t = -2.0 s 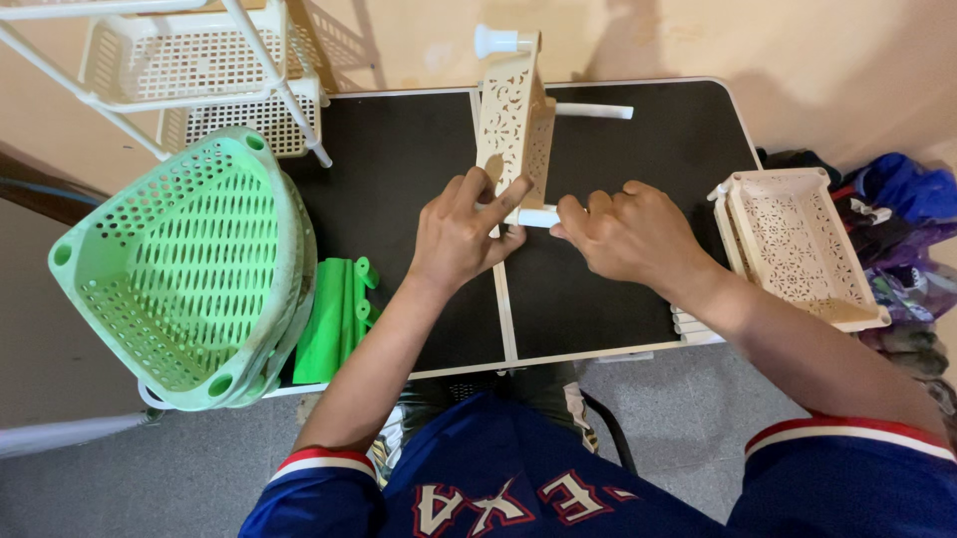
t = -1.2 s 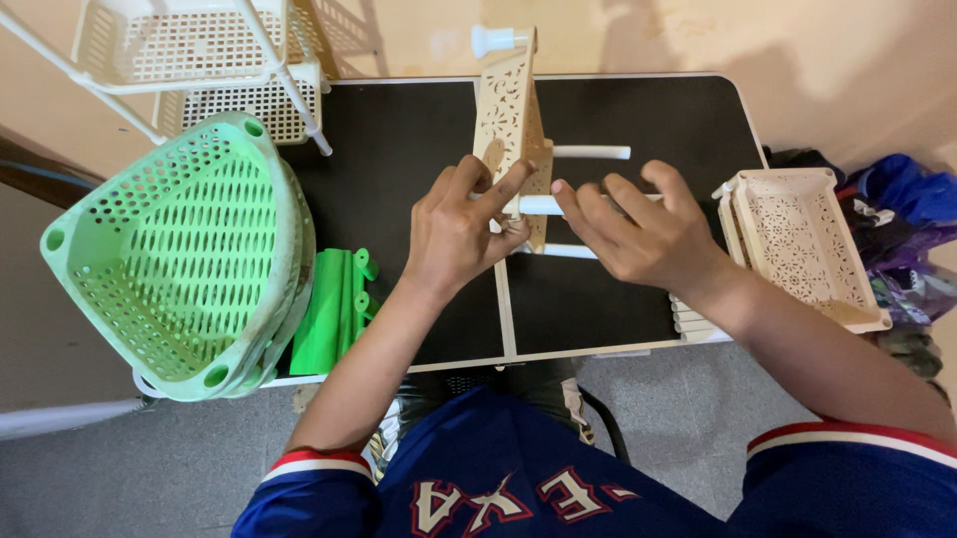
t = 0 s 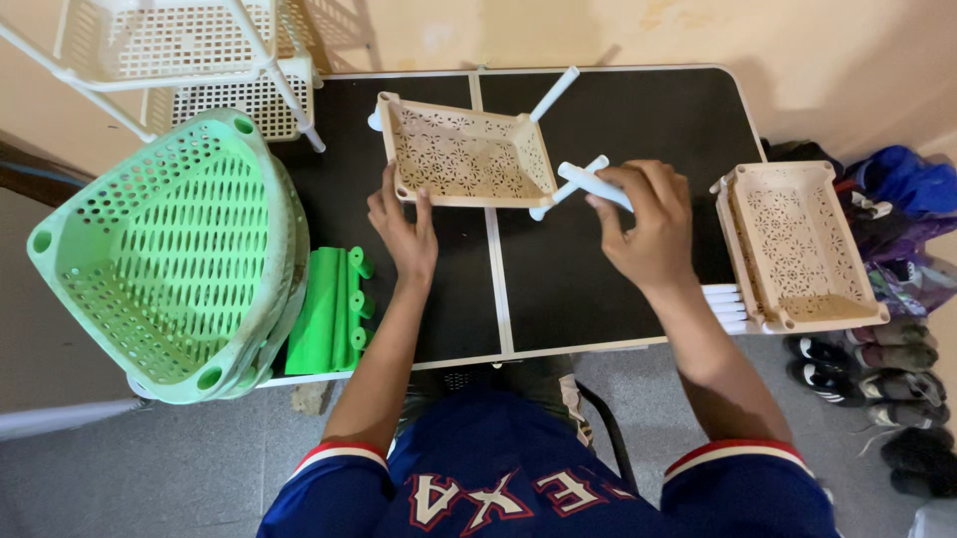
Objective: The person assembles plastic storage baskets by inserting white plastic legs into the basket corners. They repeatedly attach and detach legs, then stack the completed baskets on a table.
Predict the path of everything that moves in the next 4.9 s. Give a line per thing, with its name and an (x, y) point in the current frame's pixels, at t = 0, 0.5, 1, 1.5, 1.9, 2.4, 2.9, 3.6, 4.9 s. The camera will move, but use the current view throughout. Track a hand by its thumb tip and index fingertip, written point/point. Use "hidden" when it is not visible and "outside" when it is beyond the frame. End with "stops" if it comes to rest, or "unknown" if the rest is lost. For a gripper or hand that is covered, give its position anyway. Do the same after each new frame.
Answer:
white plastic tube: (595, 185) (557, 208) (538, 220) (530, 211) (648, 211) (750, 259) (756, 273) (757, 272) (703, 282)
left hand: (423, 189)/(391, 164) (415, 204)/(385, 181) (413, 205)/(379, 180) (500, 211)/(494, 188) (597, 245)/(601, 219) (688, 273)/(691, 264) (701, 277)/(708, 266) (691, 281)/(704, 266) (487, 229)/(488, 214)
right hand: (593, 196)/(602, 180) (548, 213)/(559, 191) (534, 222)/(547, 190) (528, 213)/(545, 186) (633, 219)/(651, 198) (738, 298)/(753, 263) (712, 295)/(715, 266) (722, 294)/(721, 264) (513, 222)/(505, 207)

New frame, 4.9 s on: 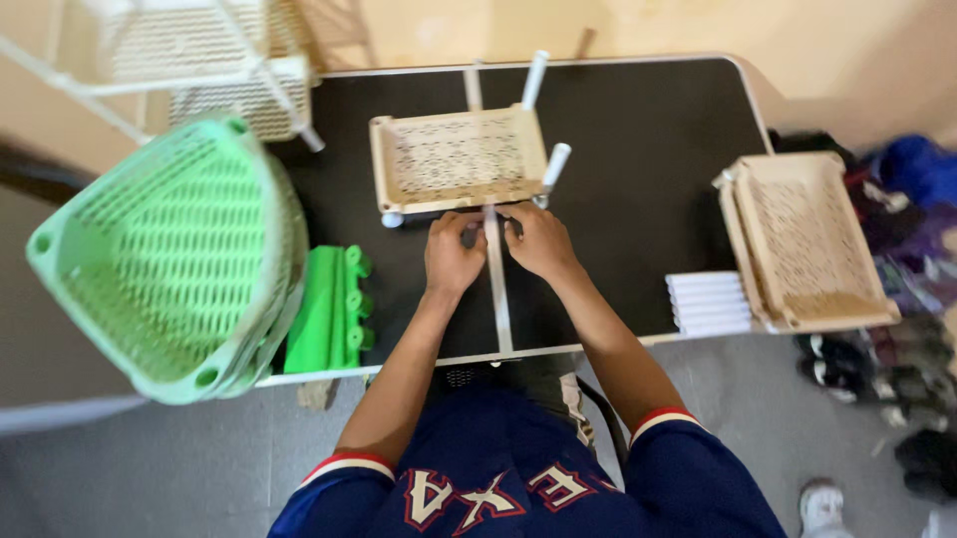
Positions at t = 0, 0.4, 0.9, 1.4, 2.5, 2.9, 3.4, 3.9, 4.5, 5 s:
beige perforated basket: (458, 157) (458, 157) (458, 157) (452, 100) (469, 82) (475, 121) (490, 115) (491, 121) (474, 139) (466, 151)
white plastic tube: (555, 167) (555, 167) (548, 166) (526, 178) (540, 223) (543, 212) (550, 207) (562, 151) (570, 160) (564, 166)
left hand: (481, 233)/(482, 217) (447, 239)/(437, 221) (485, 241)/(431, 186) (497, 218)/(450, 162) (465, 250)/(458, 168) (471, 245)/(462, 175) (483, 238)/(473, 167) (465, 204)/(436, 151) (452, 219)/(431, 185) (446, 225)/(427, 192)
right hand: (508, 225)/(500, 210) (536, 182)/(566, 142) (534, 164)/(536, 159) (521, 178)/(520, 174) (502, 231)/(533, 241) (505, 239)/(554, 223) (508, 230)/(533, 195) (551, 166)/(557, 146) (557, 173)/(561, 156) (551, 185)/(563, 170)

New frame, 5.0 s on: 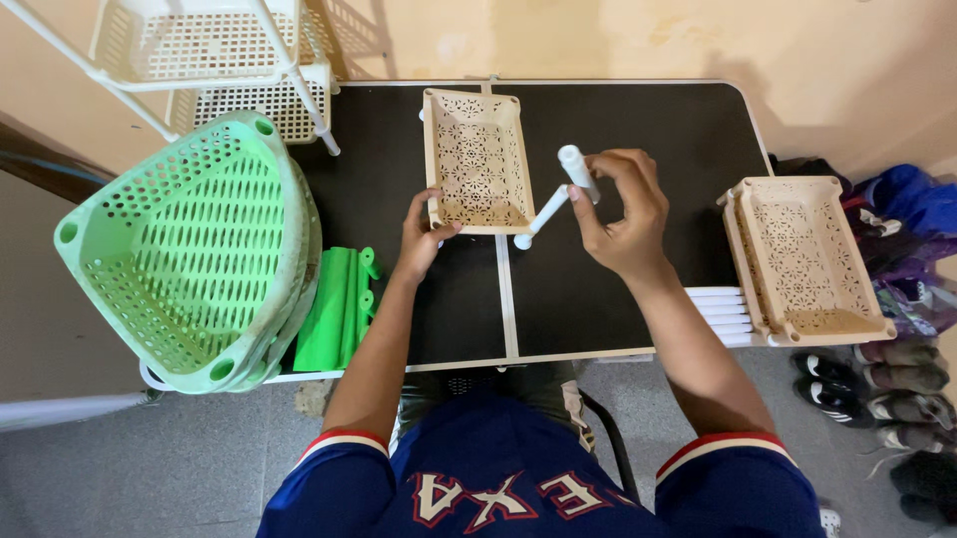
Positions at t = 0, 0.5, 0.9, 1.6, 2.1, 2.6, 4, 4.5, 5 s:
white plastic tube: (579, 173) (555, 184) (521, 189) (603, 199) (702, 248) (708, 263) (725, 272) stops
left hand: (459, 226)/(441, 194) (454, 231)/(441, 209) (473, 212)/(477, 199) (583, 225)/(588, 201) (675, 260)/(689, 241) (694, 269)/(702, 255) (690, 285)/(703, 263) (692, 290)/(704, 268) (683, 276)/(693, 254)
right hand: (573, 184)/(586, 169) (547, 193)/(573, 158) (515, 200)/(533, 166) (608, 204)/(628, 177) (705, 258)/(710, 241) (704, 274)/(704, 262) (723, 272)/(718, 272) (724, 274)/(725, 272) (727, 270)/(727, 269)

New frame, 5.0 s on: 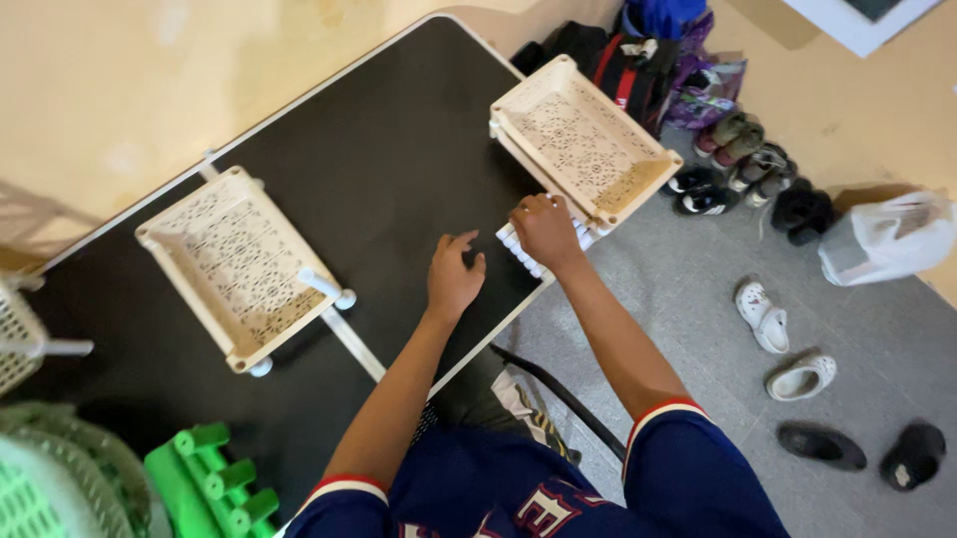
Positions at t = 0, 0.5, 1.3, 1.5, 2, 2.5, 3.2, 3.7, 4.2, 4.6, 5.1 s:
beige perforated basket: (239, 267) (239, 267) (228, 277) (239, 289) (193, 269) (183, 273) (220, 306) (264, 289) (280, 285) (290, 297) (296, 293)
white plastic tube: (318, 284) (318, 284) (271, 307) (248, 311) (294, 325) (290, 318) (252, 252) (260, 273) (275, 297) (274, 301) (263, 303)
left hand: (480, 255)/(475, 231) (389, 301)/(385, 287) (271, 379)/(203, 386) (259, 388)/(152, 393) (213, 414)/(156, 392) (191, 422)/(135, 402) (73, 440)/(0, 437) (158, 395)/(112, 404) (223, 381)/(179, 392) (260, 389)/(200, 395) (249, 394)/(215, 381)
right hand: (513, 221)/(514, 219) (387, 259)/(380, 248) (229, 330)/(229, 326) (197, 335)/(207, 333) (246, 375)/(239, 380) (211, 386)/(284, 366) (206, 319)/(221, 299) (231, 326)/(210, 312) (256, 354)/(241, 335) (256, 363)/(226, 304) (236, 374)/(209, 315)

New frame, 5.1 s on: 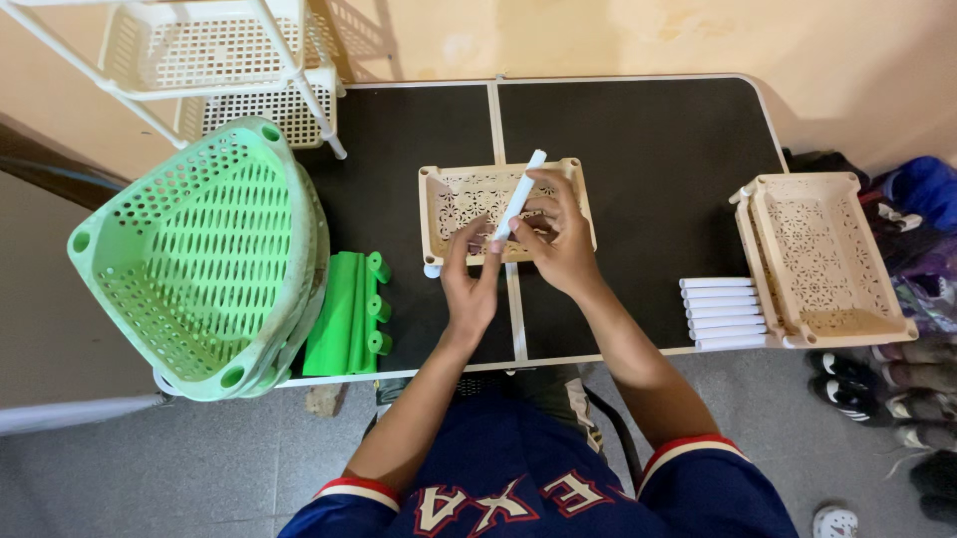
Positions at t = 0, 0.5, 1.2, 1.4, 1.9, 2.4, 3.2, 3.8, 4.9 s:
white plastic tube: (519, 196) (627, 202) (752, 261) (752, 262) (760, 253) (783, 258) (783, 257) hidden (711, 271)
left hand: (497, 244)/(484, 220) (585, 238)/(580, 220) (701, 266)/(695, 256) (698, 266)/(698, 259) (697, 274)/(705, 263) (703, 275)/(716, 266) (702, 274)/(717, 262) (571, 206)/(581, 192) (431, 215)/(425, 196)
right hand: (511, 223)/(532, 171) (597, 224)/(608, 200) (716, 268)/(714, 260) (712, 272)/(708, 265) (711, 274)/(714, 262) (724, 271)/(730, 265) (734, 267)/(741, 258) (609, 204)/(611, 193) (589, 197)/(590, 189)

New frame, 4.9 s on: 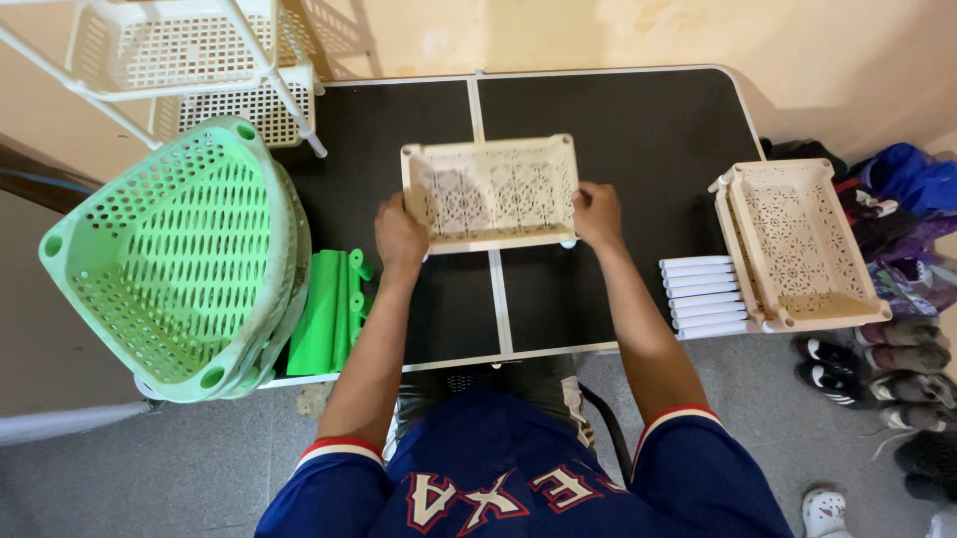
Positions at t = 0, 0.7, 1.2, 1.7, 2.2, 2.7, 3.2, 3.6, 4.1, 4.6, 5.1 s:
beige perforated basket: (490, 194) (517, 159) (510, 159) (515, 158) (482, 140) (475, 107) (464, 149) (477, 174) (480, 183) (491, 182) (491, 182)
short white plastic foot: (422, 273) (422, 273) (422, 273) (422, 273) (422, 273) (514, 192) (529, 179) (525, 186) (515, 193) (496, 203) (589, 233)
left hand: (417, 215)/(410, 197) (410, 192)/(411, 190) (451, 233)/(470, 224) (482, 205)/(476, 180) (489, 208)/(485, 199) (485, 212)/(483, 202) (459, 201)/(450, 185) (459, 228)/(446, 211) (465, 252)/(437, 238) (481, 223)/(476, 204) (610, 234)/(610, 217)
right hand: (575, 192)/(576, 184) (594, 189)/(607, 149) (569, 181)/(554, 166) (562, 197)/(542, 194) (559, 167)/(542, 164) (516, 192)/(516, 182) (526, 193)/(518, 160) (523, 198)/(520, 175) (522, 197)/(519, 180) (508, 205)/(505, 181) (614, 235)/(621, 214)

